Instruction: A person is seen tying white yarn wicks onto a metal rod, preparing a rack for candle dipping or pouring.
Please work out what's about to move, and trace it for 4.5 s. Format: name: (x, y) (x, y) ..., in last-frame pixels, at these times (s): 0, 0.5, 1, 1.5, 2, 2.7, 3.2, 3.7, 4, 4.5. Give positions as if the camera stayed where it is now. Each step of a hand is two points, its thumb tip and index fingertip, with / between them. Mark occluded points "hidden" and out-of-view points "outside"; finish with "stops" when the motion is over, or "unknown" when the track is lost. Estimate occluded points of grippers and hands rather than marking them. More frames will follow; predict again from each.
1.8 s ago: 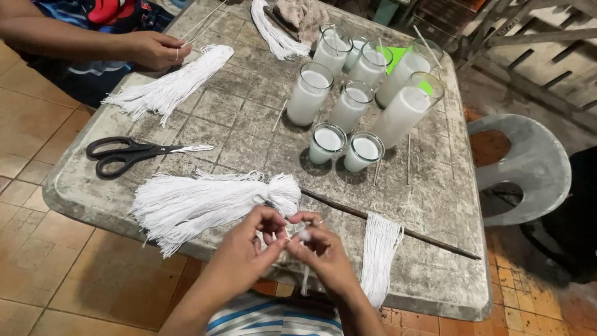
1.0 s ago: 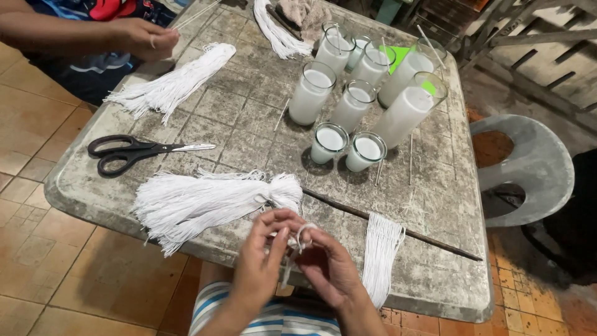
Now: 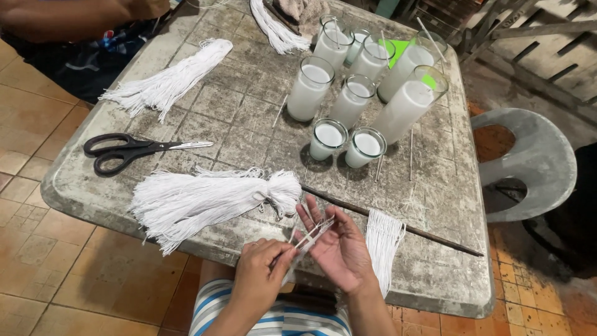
small bunch of white yarn wicks: (312, 237) (346, 242) (328, 227) (337, 231) (340, 230) (340, 231) (340, 231) (333, 202) (341, 231) (313, 202)
left hand: (293, 252)/(296, 254) (260, 257)/(264, 267) (262, 211)/(268, 207) (267, 213)/(271, 206) (268, 213)/(273, 208) (302, 179)/(307, 164) (287, 190)/(291, 182) (277, 194)/(282, 188) (278, 195)/(283, 190) (281, 201)/(288, 188)
right hand: (334, 210)/(330, 210) (411, 203)/(398, 206) (298, 212)/(297, 208) (297, 202)/(299, 202) (297, 202)/(301, 203) (296, 209)/(301, 217) (299, 205)/(302, 204) (319, 206)/(318, 205) (300, 199)/(302, 195) (299, 203)/(297, 207)

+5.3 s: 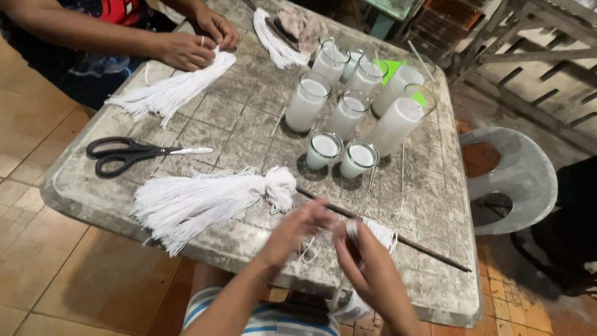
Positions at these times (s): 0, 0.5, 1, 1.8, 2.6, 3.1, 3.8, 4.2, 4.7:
small bunch of white yarn wicks: (351, 231) (395, 244) (385, 255) (330, 248) (318, 233) (320, 234) (320, 235) (319, 235) (315, 236)
left hand: (314, 204)/(334, 203) (266, 233)/(279, 234) (276, 228)/(284, 216) (279, 234)/(275, 232) (303, 244)/(299, 237) (296, 227)/(292, 225) (291, 230)/(287, 230) (296, 233)/(296, 223) (303, 237)/(299, 233)
right hand: (335, 244)/(335, 248) (401, 244)/(403, 248) (393, 246)/(403, 234) (321, 256)/(331, 262) (308, 242)/(314, 239) (310, 245)/(313, 244) (310, 245)/(314, 244) (310, 243)/(314, 244) (301, 243)/(300, 236)

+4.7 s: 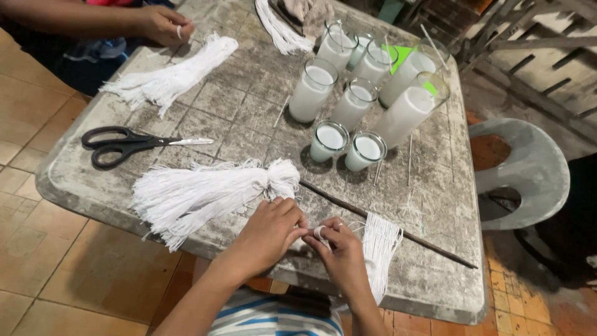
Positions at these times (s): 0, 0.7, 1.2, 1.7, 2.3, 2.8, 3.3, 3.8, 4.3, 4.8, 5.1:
small bunch of white yarn wicks: (320, 233) (405, 226) (312, 227) (315, 236) (322, 237) (330, 227) (323, 224) (329, 239) (328, 237) (324, 241) (324, 237)
left hand: (307, 234)/(303, 230) (278, 219)/(277, 221) (293, 233)/(295, 224) (301, 250)/(293, 246) (297, 244)/(303, 233) (303, 247)/(299, 253) (300, 254)/(310, 249) (298, 247)/(303, 241) (314, 252)/(309, 246) (298, 245)/(310, 239) (302, 245)/(304, 241)
right hand: (305, 241)/(304, 233) (400, 218)/(401, 223) (293, 238)/(294, 236) (290, 251)/(288, 247) (303, 244)/(302, 240) (313, 229)/(313, 228) (305, 231)/(308, 224) (309, 250)/(309, 241) (311, 243)/(315, 240) (310, 247)/(310, 248) (313, 241)/(307, 243)

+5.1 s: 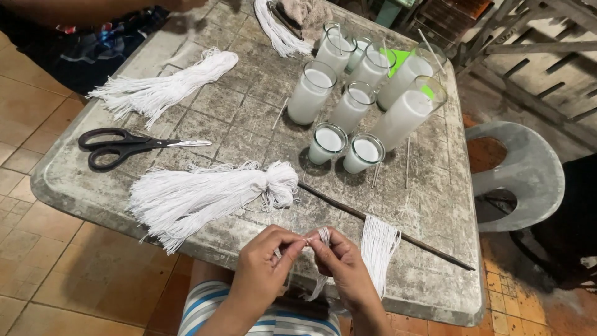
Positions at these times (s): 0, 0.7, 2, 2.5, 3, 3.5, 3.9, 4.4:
small bunch of white yarn wicks: (324, 238) (322, 242) (324, 244) (320, 251) (321, 239) (306, 257) (308, 256) (348, 237)
left hand: (303, 246)/(304, 241) (282, 231)/(284, 235) (297, 252)/(294, 264) (299, 242)/(298, 244) (305, 254)/(303, 261) (289, 242)/(290, 252) (292, 257)/(296, 263) (269, 265)/(274, 271)
right hand: (313, 241)/(307, 244) (309, 247)/(313, 250) (308, 245)/(309, 245) (303, 253)/(302, 254) (314, 233)/(314, 231) (317, 233)/(314, 236) (328, 227)/(336, 242) (418, 206)/(388, 190)

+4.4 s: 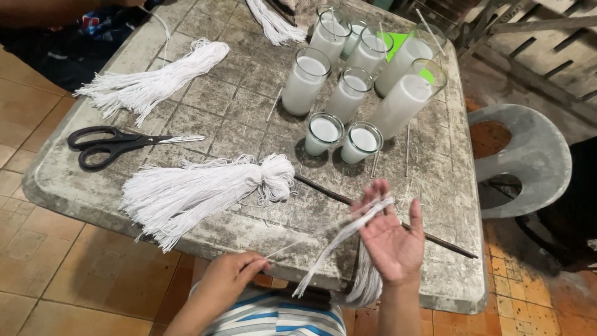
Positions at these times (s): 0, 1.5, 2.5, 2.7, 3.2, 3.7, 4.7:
small bunch of white yarn wicks: (345, 231) (410, 288) (375, 251) (380, 251) (374, 235) (385, 226) (384, 228)
left hand: (265, 262)/(271, 268) (279, 204)/(288, 192) (306, 259)/(311, 268) (275, 239)/(284, 254) (271, 219)/(272, 229) (265, 228)/(269, 224) (262, 240)/(257, 238)
right hand: (417, 198)/(386, 182) (378, 293)/(389, 301) (387, 236)/(387, 246) (393, 242)/(384, 251) (376, 215)/(373, 219) (382, 214)/(409, 211) (386, 212)/(414, 212)

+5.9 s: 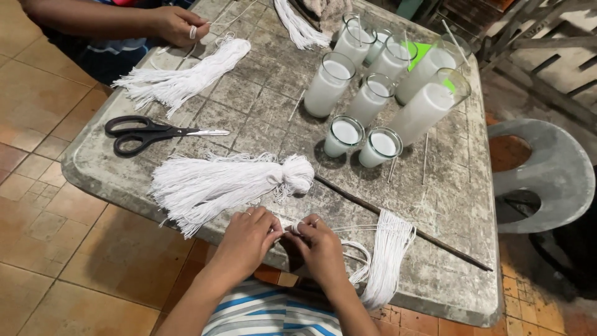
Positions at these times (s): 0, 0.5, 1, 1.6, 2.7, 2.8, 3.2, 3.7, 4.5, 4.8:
small bunch of white yarn wicks: (353, 246) (353, 246) (354, 247) (376, 229) (318, 216) (320, 219) (330, 221) (333, 220) (326, 220) (315, 223)
left hand: (282, 236)/(278, 230) (284, 227)/(283, 228) (273, 218)/(279, 211) (274, 227)/(281, 232) (310, 250)/(309, 255) (310, 244)/(315, 233) (306, 228)/(311, 211) (312, 221)/(310, 224) (310, 220)/(312, 222) (302, 213)/(302, 218)
right hand: (287, 236)/(293, 237) (291, 234)/(295, 238) (296, 233)/(295, 241) (394, 200)/(395, 215) (303, 220)/(305, 216) (306, 227)/(303, 228) (315, 223)/(316, 223) (318, 224)/(322, 223) (319, 218)/(325, 231) (322, 217)/(314, 227)

